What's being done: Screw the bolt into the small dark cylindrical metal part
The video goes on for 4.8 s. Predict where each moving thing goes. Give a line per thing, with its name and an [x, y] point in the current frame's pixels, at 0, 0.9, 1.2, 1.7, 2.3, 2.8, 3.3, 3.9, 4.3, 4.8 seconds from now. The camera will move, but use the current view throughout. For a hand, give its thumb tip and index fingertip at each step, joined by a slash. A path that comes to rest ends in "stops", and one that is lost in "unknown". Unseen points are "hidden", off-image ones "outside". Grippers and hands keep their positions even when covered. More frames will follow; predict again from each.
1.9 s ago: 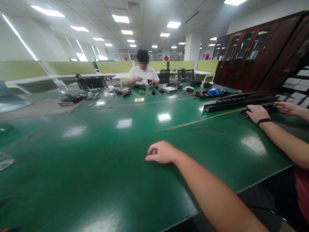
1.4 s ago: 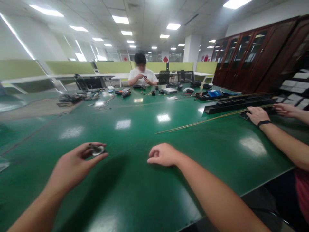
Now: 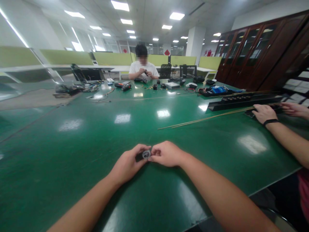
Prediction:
right hand: [149, 161]/[152, 159] [149, 158]/[152, 159] [148, 158]/[152, 159] [151, 158]/[150, 153] [153, 155]/[150, 149] [153, 154]/[150, 149] [152, 154]/[150, 151] stops

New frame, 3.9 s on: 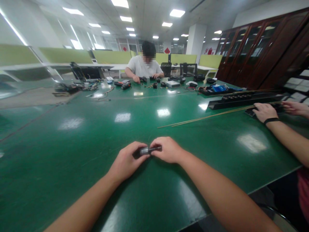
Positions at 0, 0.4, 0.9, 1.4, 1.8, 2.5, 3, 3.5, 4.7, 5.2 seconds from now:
small dark cylindrical metal part: [142, 151] [142, 151] [142, 151] [142, 152] [141, 151] [140, 150] [139, 149] [138, 148] [98, 152] [65, 181]
small metal bolt: [156, 149] [157, 149] [157, 148] [157, 148] [157, 148] [156, 147] [156, 147] [156, 146] [151, 150] [150, 152]
left hand: [148, 155]/[147, 149] [148, 154]/[147, 149] [148, 154]/[147, 149] [147, 155]/[147, 149] [147, 154]/[147, 149] [146, 154]/[145, 148] [145, 153]/[144, 146] [143, 151]/[143, 145] [103, 159]/[94, 148] unknown
right hand: [152, 153]/[150, 151] [152, 153]/[150, 151] [152, 153]/[151, 151] [153, 153]/[152, 151] [153, 152]/[152, 150] [154, 151]/[153, 149] [155, 150]/[154, 148] [156, 149]/[155, 147] [152, 155]/[150, 152] [151, 157]/[150, 153]

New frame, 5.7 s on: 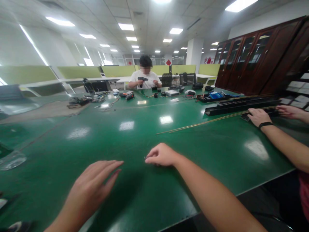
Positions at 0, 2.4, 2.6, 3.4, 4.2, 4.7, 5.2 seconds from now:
small dark cylindrical metal part: [23, 227] hidden [98, 154] [141, 157] stops
small metal bolt: [146, 158] hidden hidden hidden hidden [152, 154] [154, 153]
right hand: [145, 163]/[146, 161] [145, 173]/[145, 167] [146, 167]/[146, 162] [149, 160]/[151, 158] [148, 160]/[151, 158] [148, 161]/[148, 153] [148, 161]/[148, 153]

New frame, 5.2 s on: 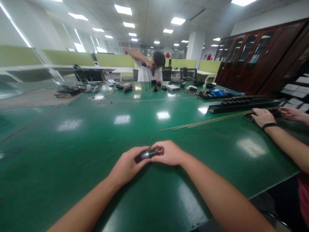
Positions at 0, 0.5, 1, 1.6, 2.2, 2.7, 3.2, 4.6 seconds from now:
right hand: [151, 161]/[150, 152] [153, 159]/[151, 154] [153, 159]/[150, 155] [153, 159]/[151, 156] [153, 157]/[152, 156] [153, 157]/[152, 155] [153, 156]/[152, 154] [155, 153]/[155, 151]

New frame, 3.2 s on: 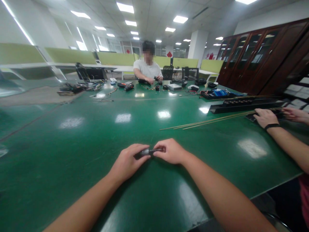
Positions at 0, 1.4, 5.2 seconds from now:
small dark cylindrical metal part: [144, 153] [141, 151] outside
right hand: [154, 154]/[153, 152] [156, 151]/[156, 149] [151, 162]/[151, 157]

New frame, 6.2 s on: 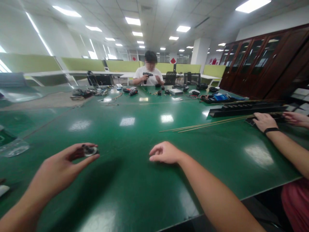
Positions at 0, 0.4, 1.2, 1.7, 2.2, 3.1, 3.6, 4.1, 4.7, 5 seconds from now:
small dark cylindrical metal part: [127, 158] [145, 148] [144, 151] stops
right hand: [150, 161]/[150, 156] [157, 152]/[154, 148] [155, 154]/[153, 150] [155, 154]/[152, 149] [153, 152]/[151, 151] stops

